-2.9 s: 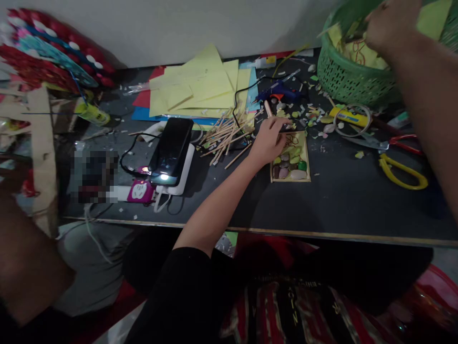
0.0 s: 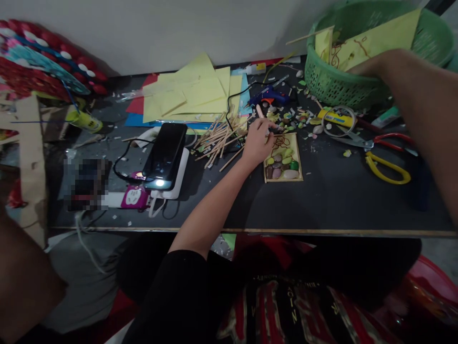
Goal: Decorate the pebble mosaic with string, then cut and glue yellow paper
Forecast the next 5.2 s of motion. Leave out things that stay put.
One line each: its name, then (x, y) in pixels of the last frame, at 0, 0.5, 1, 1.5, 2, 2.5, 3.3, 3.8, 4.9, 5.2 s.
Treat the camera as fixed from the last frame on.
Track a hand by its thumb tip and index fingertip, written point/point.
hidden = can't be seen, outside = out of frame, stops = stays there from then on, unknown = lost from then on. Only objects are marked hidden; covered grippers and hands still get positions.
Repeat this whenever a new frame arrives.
left hand: (268, 135)/(274, 130) (268, 136)/(274, 132) (267, 134)/(273, 129) (264, 133)/(271, 128) (265, 129)/(270, 122) (271, 126)/(269, 118) (268, 127)/(271, 123) (267, 127)/(271, 125) (269, 127)/(271, 125) (268, 136)/(275, 133)
right hand: (331, 82)/(339, 97) (327, 79)/(335, 97) outside/(401, 16) (282, 116)/(276, 116) (280, 104)/(278, 99) (275, 153)/(273, 149) (279, 151)/(270, 150) (279, 152)/(269, 148) (285, 153)/(271, 158) (292, 140)/(282, 138)

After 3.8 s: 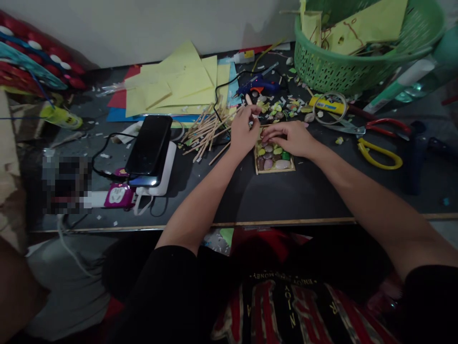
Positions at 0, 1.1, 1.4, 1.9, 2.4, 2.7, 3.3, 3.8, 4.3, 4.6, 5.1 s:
small blue-green pebble: (251, 121) (250, 123) (254, 123) (253, 124) (253, 124) (253, 124) hidden hidden hidden hidden (279, 126)
left hand: (257, 117)/(261, 114) (259, 117)/(261, 115) (258, 126)/(265, 123) (262, 135)/(275, 131) (267, 121)/(270, 107) (256, 127)/(256, 122) (265, 126)/(267, 122) (265, 131)/(269, 125) (276, 129)/(275, 125) (273, 129)/(274, 123) (283, 129)/(280, 120)
right hand: (270, 143)/(259, 139) (276, 143)/(262, 150) (283, 129)/(272, 127) (281, 131)/(281, 130) (301, 117)/(298, 121) (296, 116)/(300, 107) (285, 131)/(281, 108) (282, 136)/(277, 113) (285, 127)/(290, 105) (282, 130)/(292, 101) (288, 127)/(295, 101)

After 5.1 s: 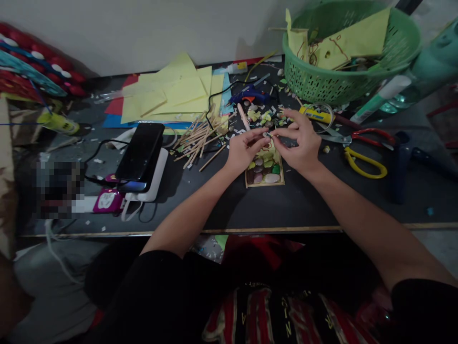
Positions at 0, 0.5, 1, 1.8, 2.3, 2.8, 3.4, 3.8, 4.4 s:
small blue-green pebble: (267, 136) (269, 135) (268, 135) (267, 139) (271, 136) (276, 138) stops
left hand: (270, 139)/(269, 130) (272, 141)/(272, 128) (266, 137)/(272, 133) (265, 134)/(268, 140) (271, 140)/(275, 131) (270, 147)/(273, 136) (276, 148)/(277, 135) (277, 148)/(278, 134) (279, 150)/(280, 135)
right hand: (275, 137)/(281, 112) (275, 137)/(287, 110) (269, 140)/(283, 121) (271, 142)/(283, 128) (277, 134)/(290, 118) (271, 144)/(287, 127) (272, 140)/(288, 121) stops

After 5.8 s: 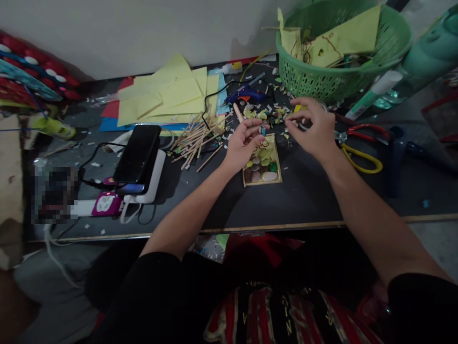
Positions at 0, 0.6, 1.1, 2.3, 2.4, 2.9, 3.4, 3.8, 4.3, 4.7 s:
small blue-green pebble: (263, 131) (270, 135) (270, 136) (270, 138) stops
left hand: (264, 137)/(263, 122) (270, 142)/(270, 131) (267, 139)/(257, 142) (264, 142)/(256, 150) (263, 142)/(256, 149) (262, 140)/(257, 149) (261, 141)/(258, 147) stops
right hand: (286, 123)/(285, 107) (273, 135)/(265, 120) (268, 142)/(270, 112) (268, 145)/(268, 116) (268, 145)/(267, 116) (268, 146)/(268, 116) (267, 145)/(268, 117) (267, 145)/(270, 116) (268, 146)/(269, 119) (269, 146)/(271, 116)

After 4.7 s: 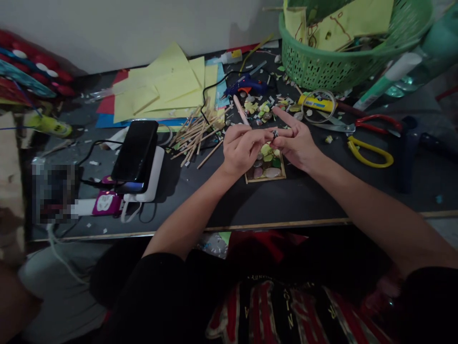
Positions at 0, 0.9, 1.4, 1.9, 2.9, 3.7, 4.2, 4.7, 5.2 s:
left hand: (263, 139)/(262, 140) (269, 139)/(265, 137) (270, 139)/(265, 135) (271, 142)/(261, 140) (271, 146)/(262, 143) (268, 143)/(260, 141) (270, 140)/(263, 128) (268, 140)/(263, 132) (267, 140)/(262, 139)

